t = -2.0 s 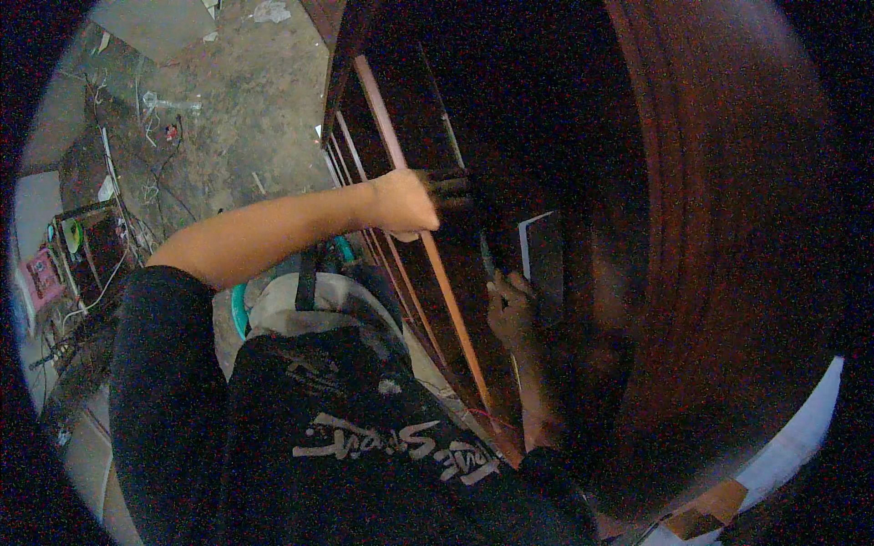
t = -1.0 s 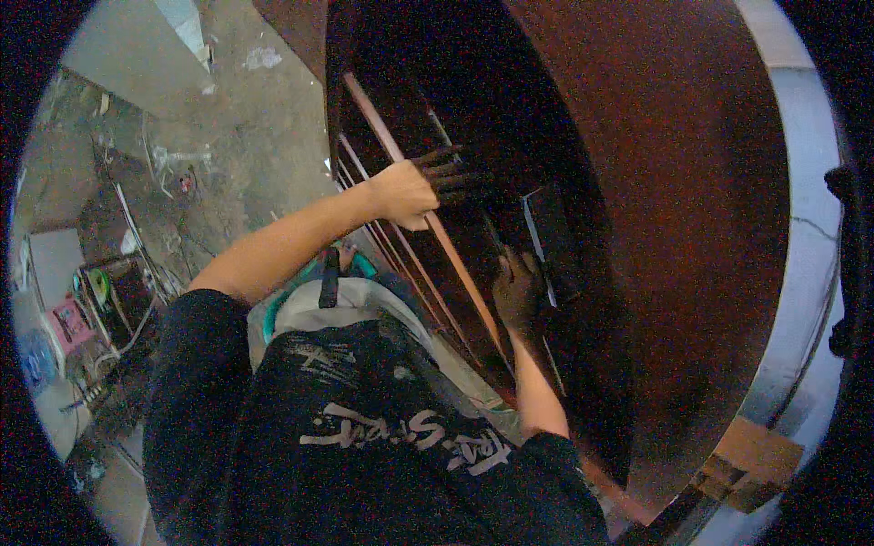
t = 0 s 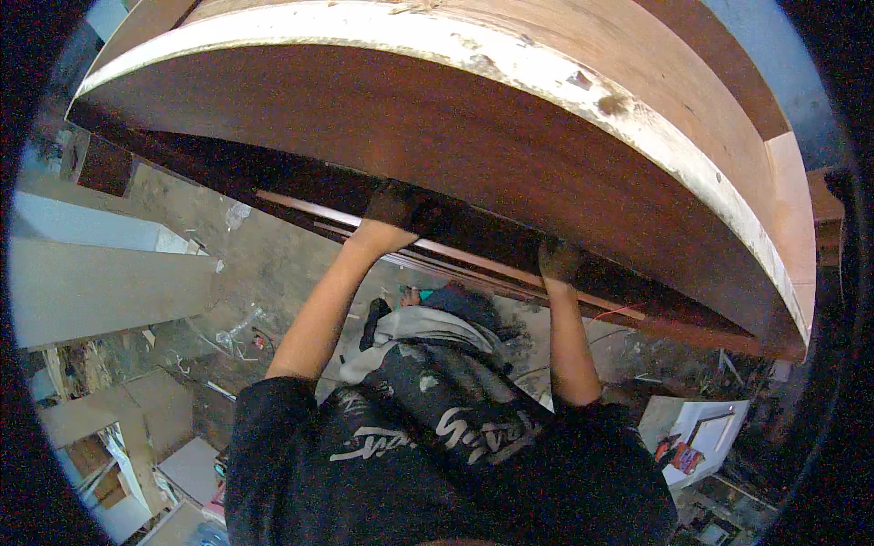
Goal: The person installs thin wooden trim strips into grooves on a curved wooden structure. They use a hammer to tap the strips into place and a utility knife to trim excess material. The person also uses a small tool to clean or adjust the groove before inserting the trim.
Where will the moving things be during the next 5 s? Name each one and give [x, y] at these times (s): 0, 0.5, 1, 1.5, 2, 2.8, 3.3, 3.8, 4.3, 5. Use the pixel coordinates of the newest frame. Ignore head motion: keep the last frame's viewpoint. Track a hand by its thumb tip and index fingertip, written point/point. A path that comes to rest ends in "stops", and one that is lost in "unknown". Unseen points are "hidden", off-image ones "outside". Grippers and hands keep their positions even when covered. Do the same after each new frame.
long flat metal file with red handle: hidden hidden hidden hidden hidden [519, 226] [489, 210] [476, 210] [490, 231] [485, 239]
left hand: [433, 222]/[432, 201] [397, 214]/[398, 192] [380, 207]/[381, 198] [381, 200]/[380, 190] [371, 204]/[369, 189] [381, 218]/[376, 193] [403, 242]/[381, 194] [404, 246]/[392, 227] [412, 264]/[417, 221] [416, 262]/[423, 217]
right hand: [539, 242]/[551, 224] [536, 243]/[546, 232] [543, 235]/[554, 229] [541, 240]/[554, 223] [542, 243]/[553, 231] [541, 249]/[534, 233] [511, 217]/[497, 202] [503, 220]/[488, 211] [511, 241]/[506, 239] [508, 248]/[499, 243]

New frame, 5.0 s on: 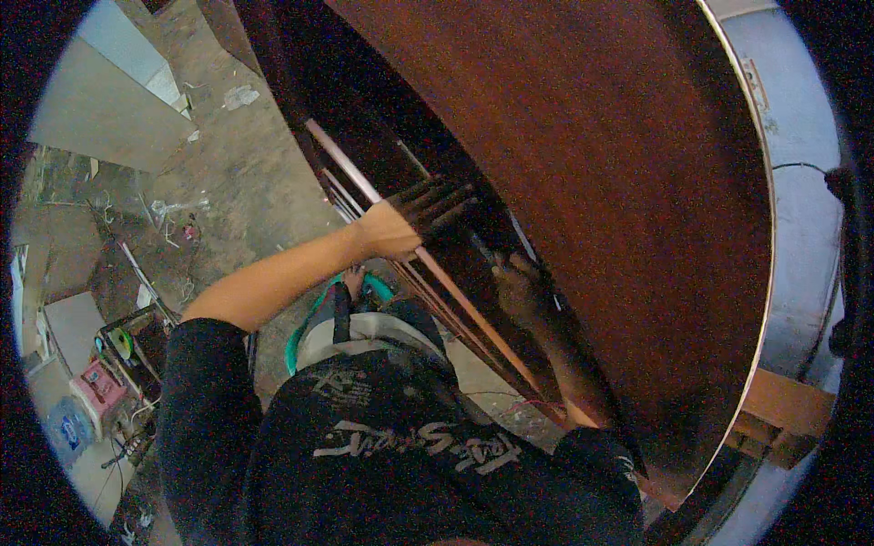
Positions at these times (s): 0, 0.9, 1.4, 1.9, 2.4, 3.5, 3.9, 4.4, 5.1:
long flat metal file with red handle: [488, 254] [484, 260] [492, 253] [494, 268] [493, 263] [494, 273] [493, 274] [513, 308] [512, 314]
left hand: [422, 238]/[464, 206] [410, 246]/[425, 228] [418, 247]/[443, 218] [401, 261]/[413, 241] [398, 250]/[396, 237] [397, 258]/[414, 236] [398, 259]/[398, 241] [410, 264]/[428, 223] [428, 258]/[433, 240]
right hand: [502, 273]/[498, 264] [492, 279]/[488, 271] [505, 275]/[503, 265] [510, 288]/[509, 285] [505, 293]/[503, 286] [508, 297]/[502, 286] [511, 298]/[506, 286] [517, 336]/[525, 323] [519, 331]/[527, 327]

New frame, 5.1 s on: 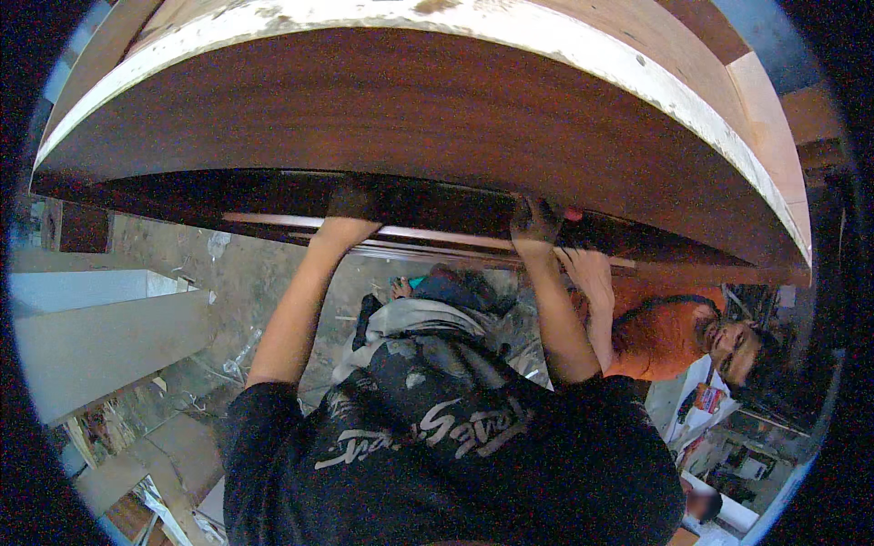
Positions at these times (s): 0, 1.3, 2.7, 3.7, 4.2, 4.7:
long flat metal file with red handle: [503, 195] [501, 217] [558, 241] [510, 199] [531, 193] [532, 201]
left hand: [391, 203]/[387, 190] [284, 211]/[271, 197] [465, 234]/[457, 211] [452, 247]/[418, 197] [445, 245]/[449, 210] [451, 248]/[456, 221]
right hand: [521, 203]/[523, 194] [532, 227]/[522, 218] [580, 259]/[576, 237] [536, 213]/[534, 199] [549, 210]/[549, 191] [551, 214]/[550, 198]

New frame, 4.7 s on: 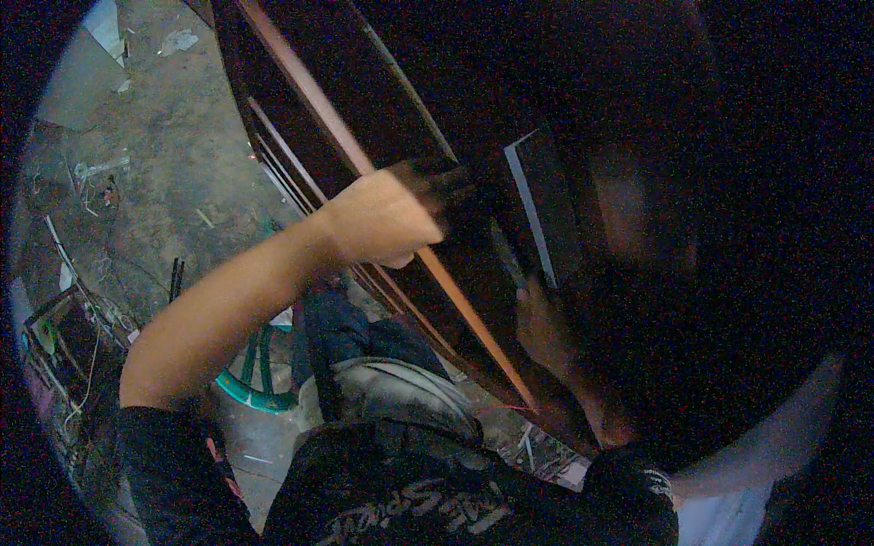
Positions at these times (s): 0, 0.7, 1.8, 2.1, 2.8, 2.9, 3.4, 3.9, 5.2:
long flat metal file with red handle: [512, 265] [514, 283] [509, 280] [500, 284] [490, 270] [478, 255] [491, 213] [501, 224] [501, 171]
left hand: [405, 242]/[438, 217] [427, 276]/[471, 253] [395, 285]/[423, 268] [409, 267]/[442, 251] [393, 262]/[395, 254] [374, 249]/[378, 238] [391, 203]/[389, 194] [395, 225]/[398, 217] [396, 178]/[382, 148]
right hand: [523, 294]/[530, 277] [519, 308]/[527, 295] [511, 307]/[520, 289] [501, 305]/[511, 286] [488, 293]/[495, 275] [484, 278]/[493, 263] [508, 237]/[502, 231] [522, 257]/[518, 246] [527, 189]/[527, 182]

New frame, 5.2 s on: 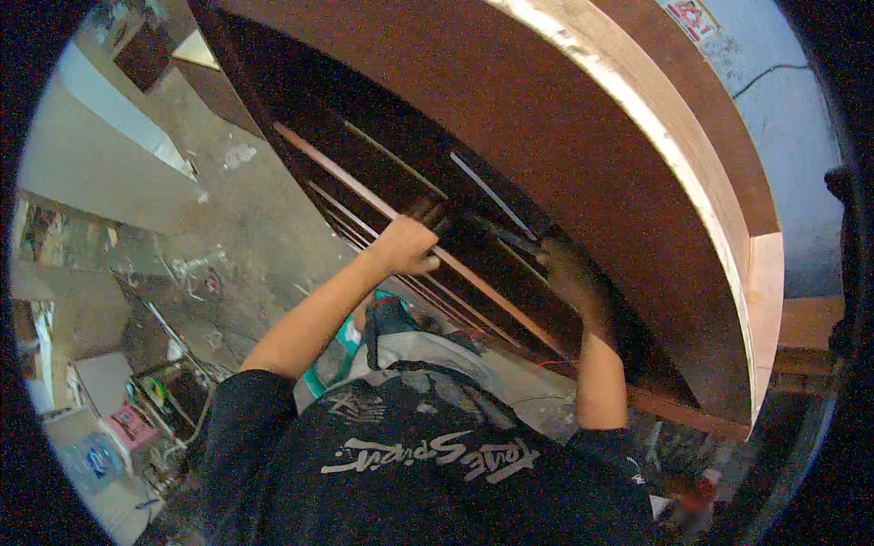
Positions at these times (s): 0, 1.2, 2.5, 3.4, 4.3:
long flat metal file with red handle: [523, 244] [412, 311] [367, 361] [351, 363] [352, 369]
left hand: [435, 267]/[423, 244] [396, 150]/[404, 136] [399, 137]/[400, 125] [398, 145]/[399, 133] [408, 165]/[424, 146]
right hand: [546, 255]/[548, 248] [415, 333]/[413, 340] [358, 371]/[356, 372] [334, 375]/[346, 371] [334, 375]/[345, 373]

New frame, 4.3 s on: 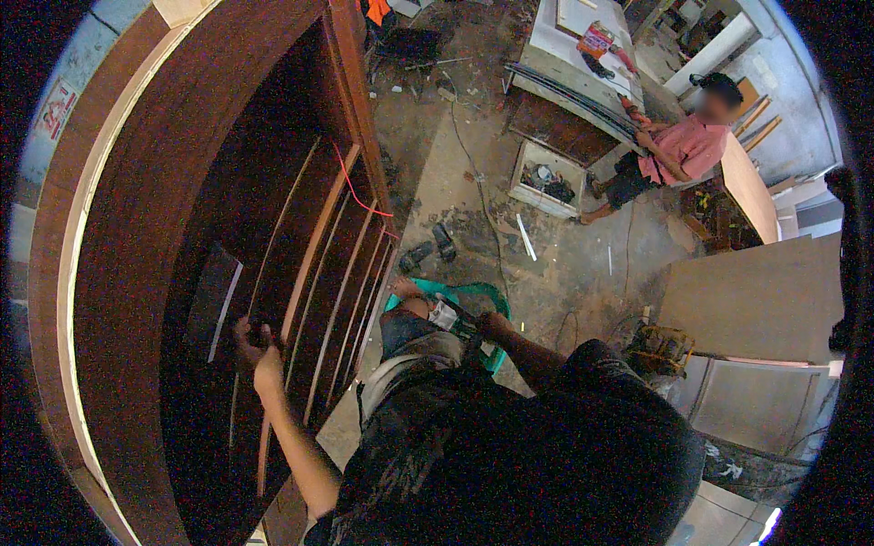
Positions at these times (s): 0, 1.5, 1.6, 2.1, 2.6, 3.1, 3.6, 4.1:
long flat metal file with red handle: [466, 315] [471, 315] [470, 315] [474, 319] [471, 316] [477, 320] [487, 325] [486, 318]
right hand: [475, 331]/[471, 320] [482, 325]/[482, 324] [482, 326]/[483, 325] [479, 331]/[479, 323] [478, 329]/[480, 324] [483, 333]/[490, 333] [493, 328]/[489, 326] [494, 324]/[496, 327]

